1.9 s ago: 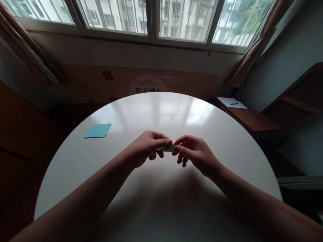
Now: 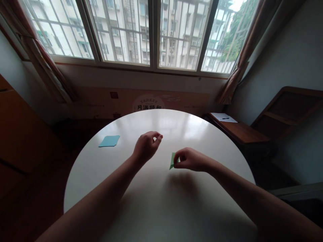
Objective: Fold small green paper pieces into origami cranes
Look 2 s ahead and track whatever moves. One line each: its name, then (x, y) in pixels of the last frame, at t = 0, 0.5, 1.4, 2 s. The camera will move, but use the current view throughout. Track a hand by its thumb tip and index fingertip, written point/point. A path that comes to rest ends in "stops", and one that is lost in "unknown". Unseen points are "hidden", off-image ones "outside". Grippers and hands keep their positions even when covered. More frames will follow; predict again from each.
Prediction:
small green origami paper: (173, 160) (179, 166) (178, 166) (177, 168)
left hand: (163, 137)/(163, 140) (170, 181)/(169, 184) (186, 190)/(186, 182) (185, 191)/(187, 184)
right hand: (175, 168)/(175, 167) (182, 169)/(181, 169) (180, 165)/(183, 167) (180, 165)/(184, 167)

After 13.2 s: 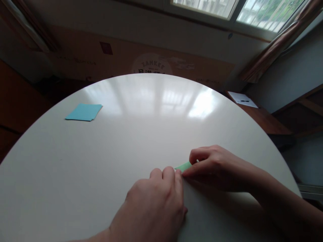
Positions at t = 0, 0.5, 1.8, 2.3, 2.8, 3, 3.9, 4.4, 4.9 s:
small green origami paper: (185, 167) (189, 167) (186, 151) (182, 148) (182, 144) (185, 140) (193, 166) (194, 171) (191, 163)
left hand: (174, 200)/(174, 188) (180, 198)/(174, 190) (176, 158)/(180, 158) (179, 157)/(180, 155) (178, 143)/(177, 145) (180, 138)/(178, 140) (186, 156)/(186, 157) (194, 158)/(188, 161) (192, 152)/(184, 154)
right hand: (192, 176)/(183, 179) (204, 180)/(197, 187) (194, 160)/(187, 157) (188, 151)/(182, 152) (189, 145)/(185, 144) (193, 140)/(191, 140) (195, 162)/(195, 163) (193, 163)/(194, 163) (202, 161)/(200, 159)

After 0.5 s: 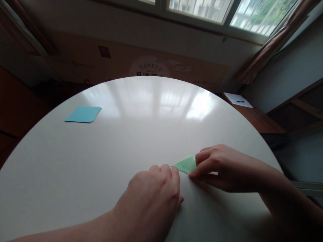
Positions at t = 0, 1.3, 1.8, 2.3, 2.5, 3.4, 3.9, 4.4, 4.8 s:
small green origami paper: (187, 165) (183, 151) (180, 148) (180, 144) (182, 140) (190, 164) (191, 169) (187, 161) (192, 174)
left hand: (178, 195)/(173, 188) (174, 157)/(178, 157) (177, 156)/(178, 155) (176, 143)/(174, 144) (177, 137)/(176, 139) (183, 154)/(183, 156) (190, 156)/(185, 159) (188, 150)/(181, 152) (191, 159)/(186, 162)
right hand: (201, 177)/(194, 184) (191, 159)/(185, 156) (185, 151)/(180, 152) (186, 144)/(183, 143) (190, 140)/(188, 139) (192, 160)/(191, 160) (190, 161)/(190, 161) (198, 159)/(196, 157) (193, 164)/(192, 161)

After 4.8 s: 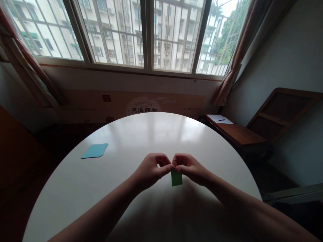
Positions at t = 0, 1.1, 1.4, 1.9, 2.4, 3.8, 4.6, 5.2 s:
small green origami paper: (177, 177) (172, 166) (174, 165) (174, 174) (174, 178) (170, 165) (167, 167) (168, 168)
left hand: (174, 167)/(172, 171) (170, 158)/(167, 162) (171, 157)/(168, 161) (169, 172)/(170, 172) (166, 179)/(169, 180) (170, 161)/(170, 164) (169, 160)/(166, 168) (170, 162)/(169, 167)
right hand: (176, 171)/(176, 169) (179, 170)/(179, 171) (176, 161)/(174, 161) (174, 173)/(176, 173) (177, 178)/(175, 178) (172, 163)/(175, 162) (173, 173)/(172, 170) (174, 171)/(173, 169)

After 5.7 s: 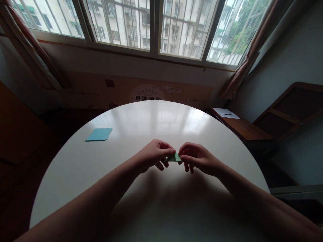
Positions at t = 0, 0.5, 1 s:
small green origami paper: (175, 157) (175, 168) (178, 163)
left hand: (177, 152)/(176, 157) (179, 158)/(180, 157) (172, 163)/(169, 169)
right hand: (181, 159)/(180, 157) (180, 175)/(176, 170) (183, 171)/(178, 171)

